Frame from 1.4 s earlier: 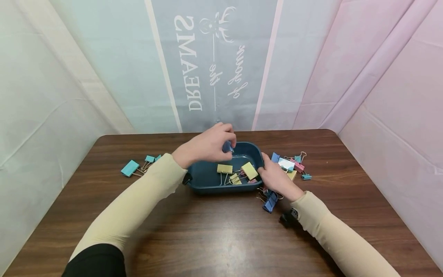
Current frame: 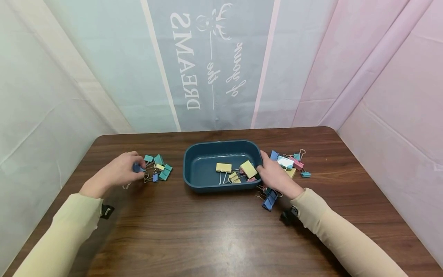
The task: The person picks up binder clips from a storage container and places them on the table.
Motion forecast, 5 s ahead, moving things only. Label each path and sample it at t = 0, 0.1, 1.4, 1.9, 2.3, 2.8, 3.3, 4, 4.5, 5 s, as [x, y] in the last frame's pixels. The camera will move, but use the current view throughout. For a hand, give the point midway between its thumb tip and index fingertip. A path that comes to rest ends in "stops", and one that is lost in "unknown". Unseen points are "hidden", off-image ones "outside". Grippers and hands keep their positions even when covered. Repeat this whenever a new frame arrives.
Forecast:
large yellow binder clip: [224, 167] [224, 167] [224, 167] [224, 167] [224, 167] [224, 167] [223, 165] [222, 163] [204, 147] [175, 155]
left hand: [144, 172] [144, 173] [179, 156] [218, 154] [231, 155] [236, 168] [233, 170] [232, 163] [209, 150] [163, 153]

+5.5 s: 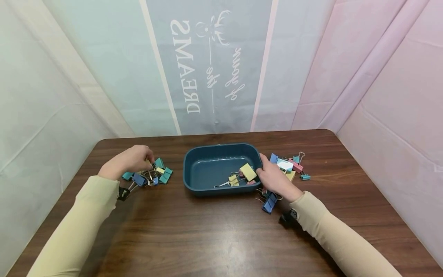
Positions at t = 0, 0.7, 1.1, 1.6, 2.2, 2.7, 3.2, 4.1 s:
large yellow binder clip: [248, 172] [248, 172] [248, 172] [248, 172] [248, 172] [248, 171] [248, 174] [226, 140]
left hand: [152, 166] [158, 159] [189, 151] [228, 147] [246, 164] [254, 173] [252, 171] [229, 141]

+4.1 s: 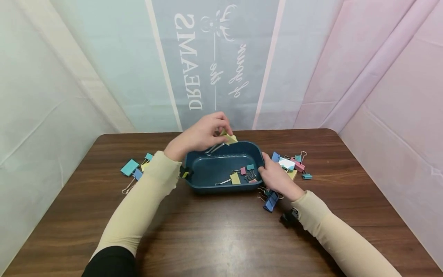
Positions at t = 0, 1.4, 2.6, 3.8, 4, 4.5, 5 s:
large yellow binder clip: [229, 138] [147, 161] [141, 157] stops
large yellow binder clip: [235, 178] [235, 178] [235, 178] [236, 181] [236, 181] [234, 178] [227, 161]
left hand: [233, 139] [146, 156] [215, 164] [241, 181] [241, 182] [241, 179] [231, 165]

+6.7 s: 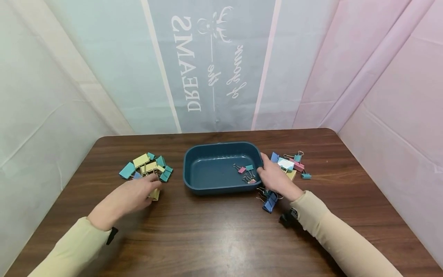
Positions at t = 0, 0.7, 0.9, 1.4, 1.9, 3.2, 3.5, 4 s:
small pink binder clip: [242, 170] [242, 170] [242, 170] [242, 170] [242, 170] [240, 169] [242, 166] [248, 152]
left hand: [156, 197] [191, 180] [209, 172] [246, 155] [248, 168] [246, 174] [248, 169] [252, 156]

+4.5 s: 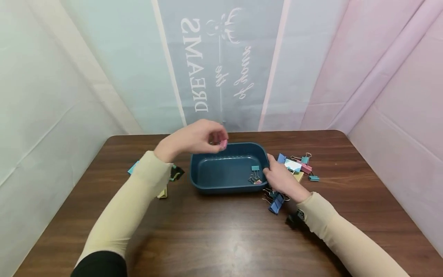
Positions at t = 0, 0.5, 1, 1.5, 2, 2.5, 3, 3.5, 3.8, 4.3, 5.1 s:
small pink binder clip: hidden [169, 164] [157, 171] stops
small teal binder clip: [255, 168] [255, 168] [255, 168] [255, 168] [255, 168] [255, 168] [255, 168] [250, 170] [250, 170] [244, 160] [174, 158]

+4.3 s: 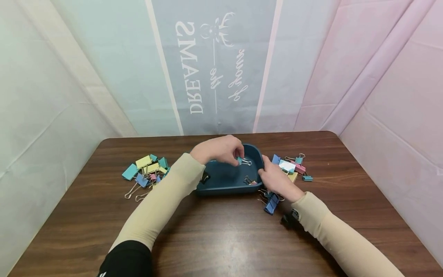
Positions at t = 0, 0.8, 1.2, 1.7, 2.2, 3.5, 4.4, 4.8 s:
small teal binder clip: [239, 161] [170, 160] [147, 168] [143, 170] stops
left hand: [244, 163] [172, 161] [149, 169] [154, 164] [202, 155] [255, 184] [253, 181] [253, 179]

